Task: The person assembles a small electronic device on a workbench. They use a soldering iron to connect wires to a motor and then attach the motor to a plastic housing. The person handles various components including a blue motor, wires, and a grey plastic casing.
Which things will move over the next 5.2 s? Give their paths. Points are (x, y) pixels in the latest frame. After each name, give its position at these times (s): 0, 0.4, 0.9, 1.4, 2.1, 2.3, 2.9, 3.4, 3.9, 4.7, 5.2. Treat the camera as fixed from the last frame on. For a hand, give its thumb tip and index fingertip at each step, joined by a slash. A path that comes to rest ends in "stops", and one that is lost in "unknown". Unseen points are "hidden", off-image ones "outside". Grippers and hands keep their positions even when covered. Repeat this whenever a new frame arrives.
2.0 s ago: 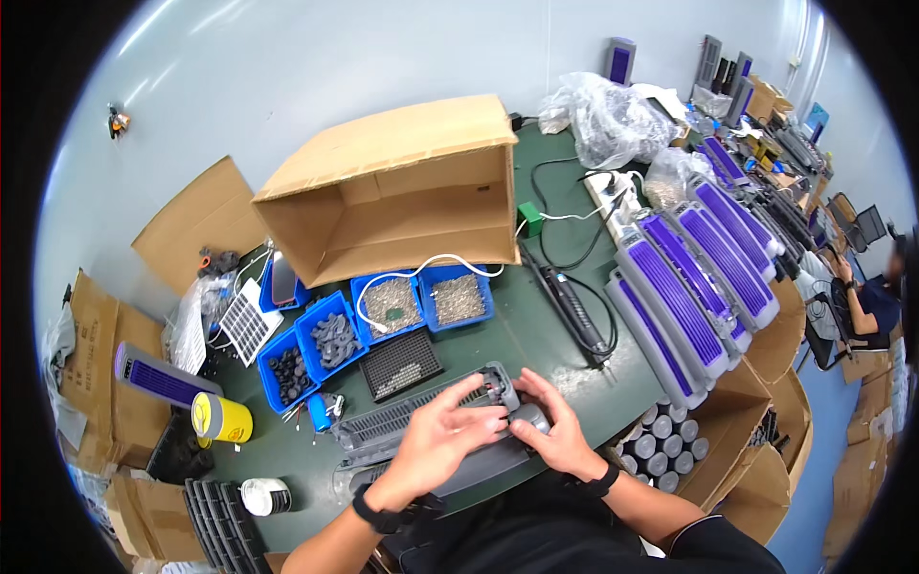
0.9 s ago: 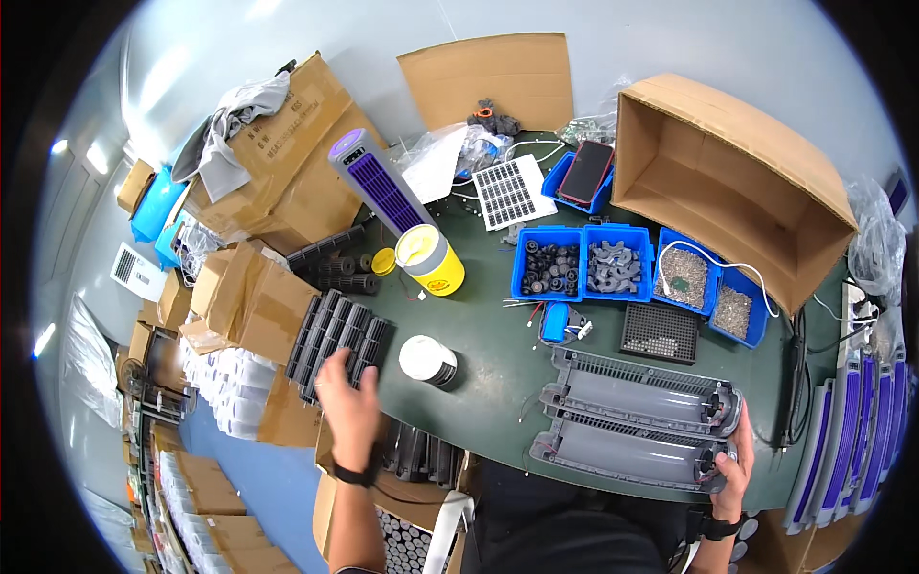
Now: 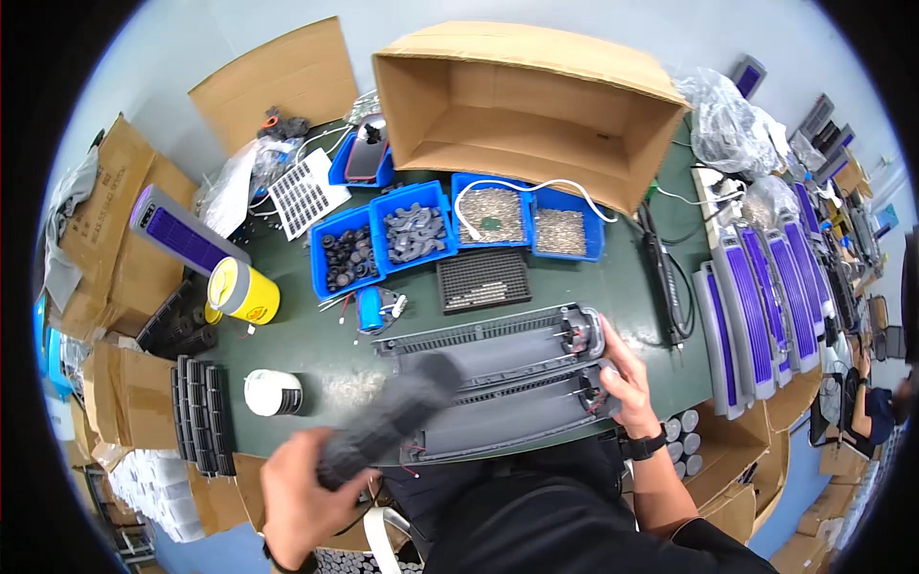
grey plastic fan housing: (495, 346) (476, 348) (472, 349) (472, 343) (472, 344) (474, 343) (478, 342) (467, 338) (462, 332) (469, 333) (470, 336)
grey plastic fan housing: (510, 416) (506, 413) (522, 414) (529, 405) (531, 407) (528, 406) (527, 402) (524, 395) (528, 397) (546, 397) (547, 394)
black cylindrical fan impeller: (398, 406) (504, 407) (476, 350) (480, 346) (481, 347) (482, 345) (487, 344) (479, 341) stops
black cylindrical fan impeller: (388, 430) (507, 422) (492, 411) (492, 411) (492, 411) (492, 411) (492, 411) (505, 401) (501, 401) (496, 401) (509, 399)
left hand: (366, 470)/(330, 435) (450, 455)/(445, 409) (442, 388)/(409, 352) (445, 372)/(420, 346) (446, 368)/(429, 340) (447, 365)/(429, 338) (460, 364)/(437, 335) (457, 427)/(454, 392) (460, 426)/(445, 395) (464, 424)/(447, 394) (485, 422)/(468, 394)
right hand: (604, 375)/(596, 317) (588, 373)/(585, 317) (583, 380)/(585, 318) (581, 382)/(580, 319) (577, 386)/(579, 321) (574, 387)/(578, 323) (576, 387)/(577, 325) (581, 371)/(579, 320) (578, 368)/(573, 319) (596, 374)/(585, 312) (597, 377)/(585, 312)

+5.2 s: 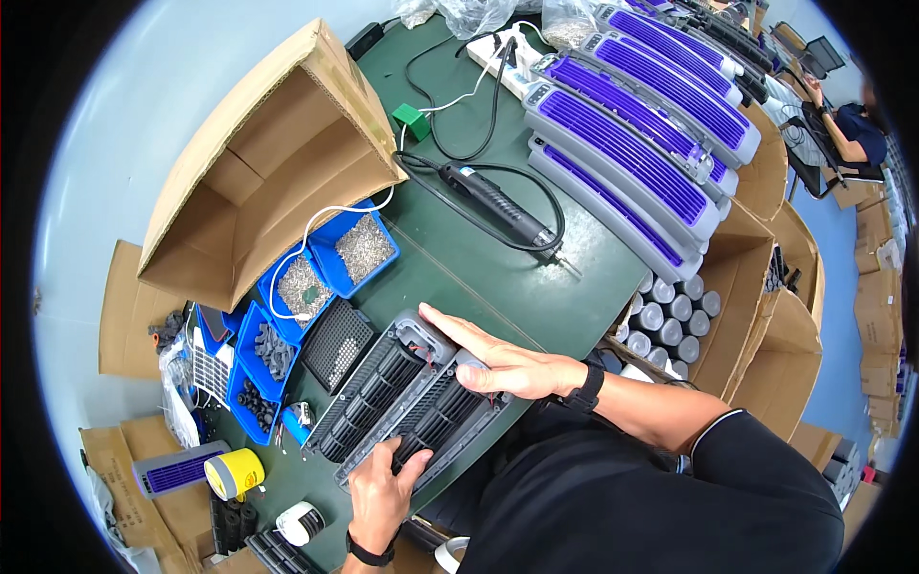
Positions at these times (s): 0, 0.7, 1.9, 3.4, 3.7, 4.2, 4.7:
grey plastic fan housing: (373, 389) (368, 394) (375, 389) (388, 382) stops
black cylindrical fan impeller: (434, 423) (431, 428) (419, 439) stops
small black rubber bushing: hidden hidden hidden (341, 500) (366, 496) (380, 480) (382, 479)
left hand: (429, 455)/(397, 443) (433, 459)/(404, 440) (286, 396)/(273, 384) (341, 506)/(342, 491) (371, 504)/(361, 484) (383, 489)/(380, 476) (386, 483)/(381, 474)
right hand: (460, 382)/(428, 310) (464, 368)/(435, 308) (474, 360)/(446, 303) (483, 349)/(456, 297) (488, 345)/(461, 293) (485, 348)/(458, 294) (481, 350)/(454, 294)

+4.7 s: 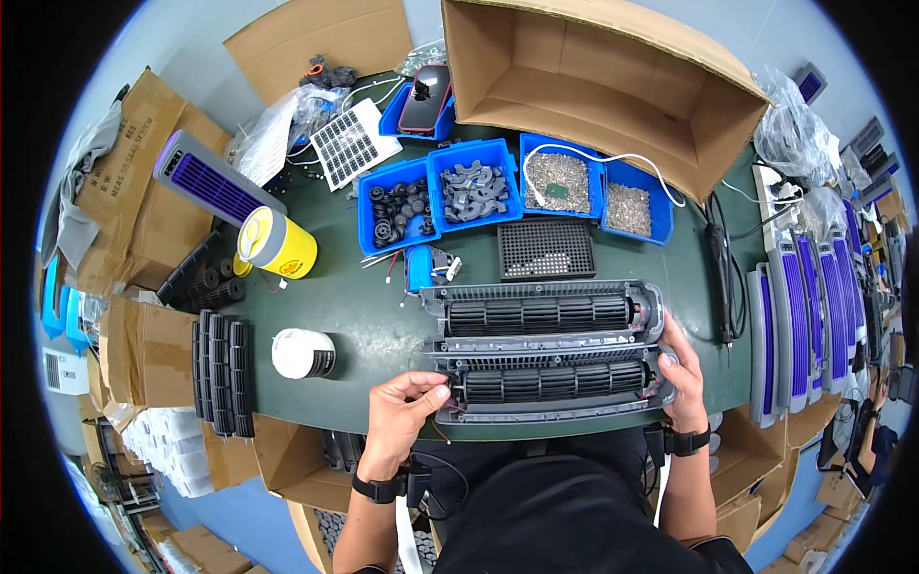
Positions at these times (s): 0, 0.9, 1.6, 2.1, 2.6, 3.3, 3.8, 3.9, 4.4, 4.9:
small black rubber bushing: hidden hidden hidden (397, 379) (425, 320) (439, 320) stops
left hand: (447, 391)/(445, 379) (450, 392)/(448, 381) (456, 384)/(451, 376) (407, 389)/(401, 363) (426, 330)/(415, 308) (434, 324)/(433, 312) (440, 320)/(429, 301) (440, 321)/(430, 301) (462, 219)/(464, 198) (480, 212)/(471, 201)

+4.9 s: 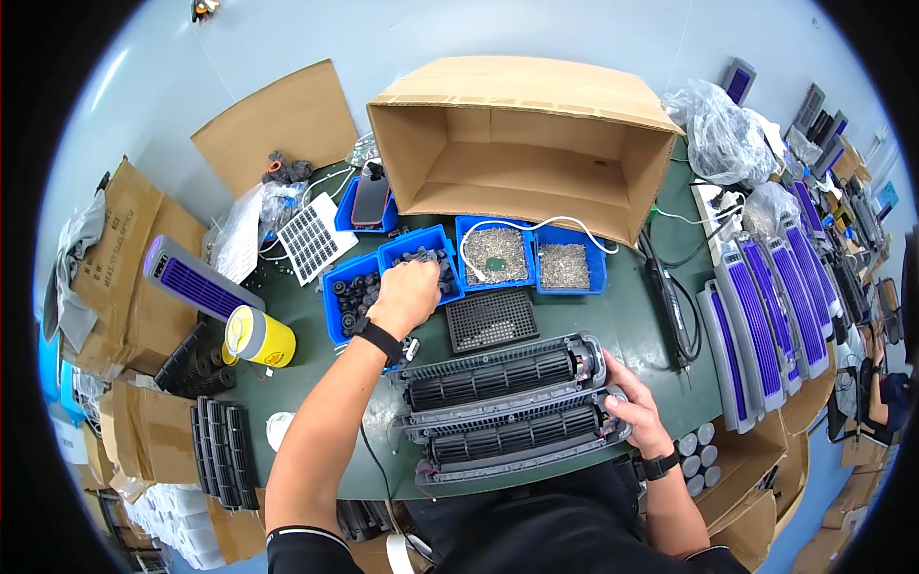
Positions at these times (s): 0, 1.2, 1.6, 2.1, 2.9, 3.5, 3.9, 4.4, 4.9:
grey plastic fan housing: (500, 376) (496, 376) (494, 376) (496, 376) (497, 377) (499, 376) (496, 374) (507, 368) (531, 372)
grey plastic fan housing: (518, 438) (517, 435) (517, 436) (518, 436) (519, 437) (519, 436) (520, 436) (520, 428) (544, 430)
small grey plastic clamp: hidden hidden hidden hidden (394, 454) (421, 451) (420, 457) hidden hidden
black corded electric screwdriver: (668, 309) (668, 309) (668, 309) (668, 309) (668, 309) (668, 309) (668, 309) (668, 309) (712, 297)
left hand: (432, 291)/(423, 282) (398, 393)/(386, 373) (404, 390)/(387, 370) (406, 390)/(388, 371) (406, 460)/(402, 441) (431, 461)/(423, 449) (438, 455)/(430, 439) (478, 414)/(478, 401) (508, 417)/(519, 396)
right hand: (609, 401)/(598, 353) (613, 397)/(601, 347) (613, 397)/(600, 346) (614, 397)/(600, 347) (615, 396)/(604, 347) (615, 397)/(601, 346) (612, 397)/(601, 349) (655, 353)/(680, 317) (694, 326)/(708, 278)

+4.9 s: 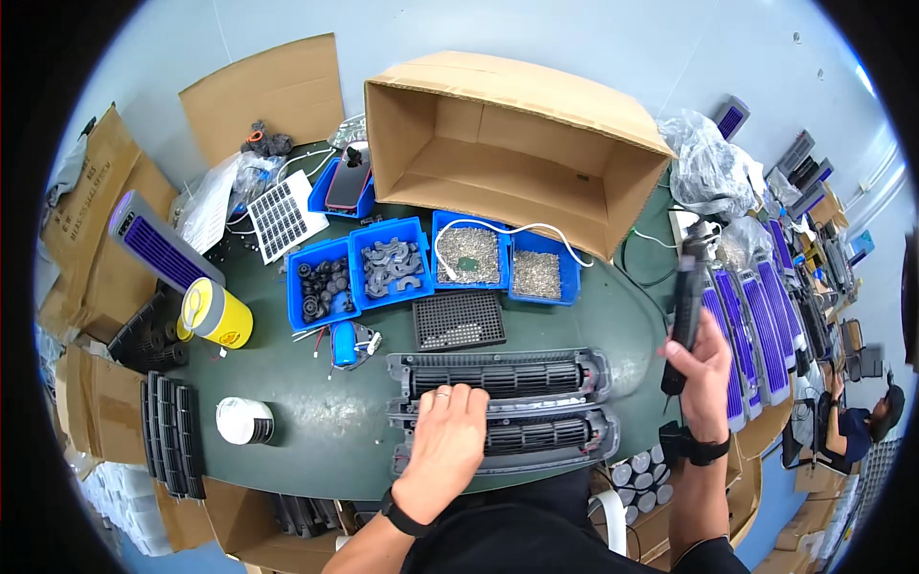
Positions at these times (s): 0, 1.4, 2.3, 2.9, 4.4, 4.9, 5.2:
grey plastic fan housing: (495, 377) (481, 360) (487, 370) (496, 368) (481, 368) stops
grey plastic fan housing: (505, 438) (490, 405) (486, 429) (493, 431) (484, 417) (480, 421) (478, 425)
black corded electric screwdriver: (685, 319) (512, 269) (450, 298) (425, 318) (437, 277) (462, 266) (447, 317)
left hand: (469, 422)/(481, 402) (496, 415)/(504, 393) (510, 430)/(503, 418) (505, 428)/(504, 421) (498, 422)/(504, 402) (501, 416)/(506, 398) (504, 410)/(510, 369)
right hand: (664, 345)/(681, 300) (469, 274)/(477, 263) (395, 336)/(396, 313) (376, 362)/(380, 342) (388, 318)/(403, 291) (405, 304)/(421, 259) (393, 380)/(418, 314)

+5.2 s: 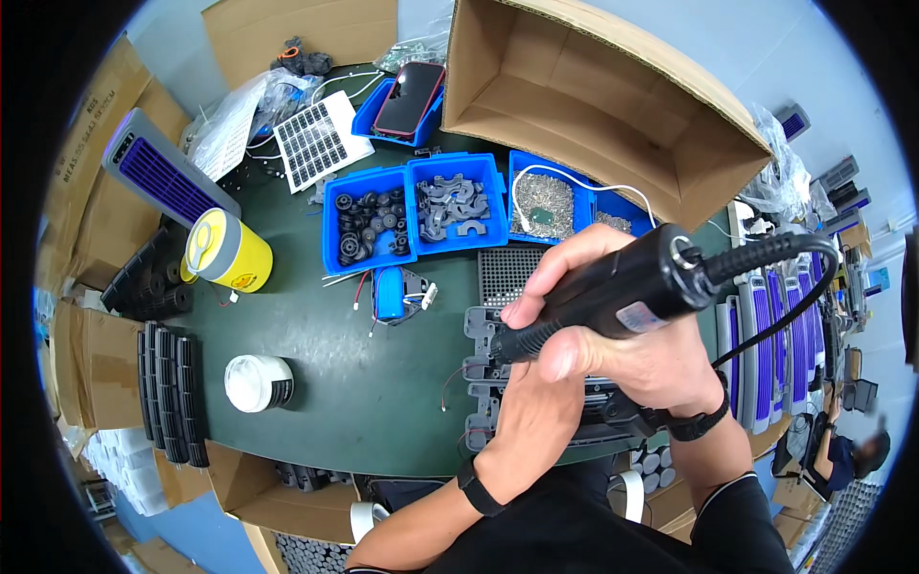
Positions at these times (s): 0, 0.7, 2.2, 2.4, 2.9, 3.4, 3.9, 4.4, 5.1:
grey plastic fan housing: (583, 415) (583, 416) (572, 423) (568, 421) (572, 412) (567, 410) (571, 414) (582, 424) (576, 435)
black corded electric screwdriver: (610, 294) (578, 301) (563, 321) (561, 318) (610, 220) (570, 221) (563, 232) (622, 252) (583, 396)
left hand: (566, 384)/(581, 341) (560, 395)/(576, 356) (489, 414)/(477, 397) (490, 443)/(469, 393) (499, 434)/(476, 403) (500, 433)/(475, 406) (498, 429)/(479, 400) (501, 421)/(482, 393) (502, 420)/(482, 391)
right hand: (532, 371)/(542, 278) (491, 376)/(509, 299) (490, 416)/(491, 343) (488, 410)/(488, 341) (538, 260)/(547, 202) (503, 241)/(528, 219) (495, 260)/(517, 232) (546, 297)/(557, 230) (502, 471)/(514, 399)

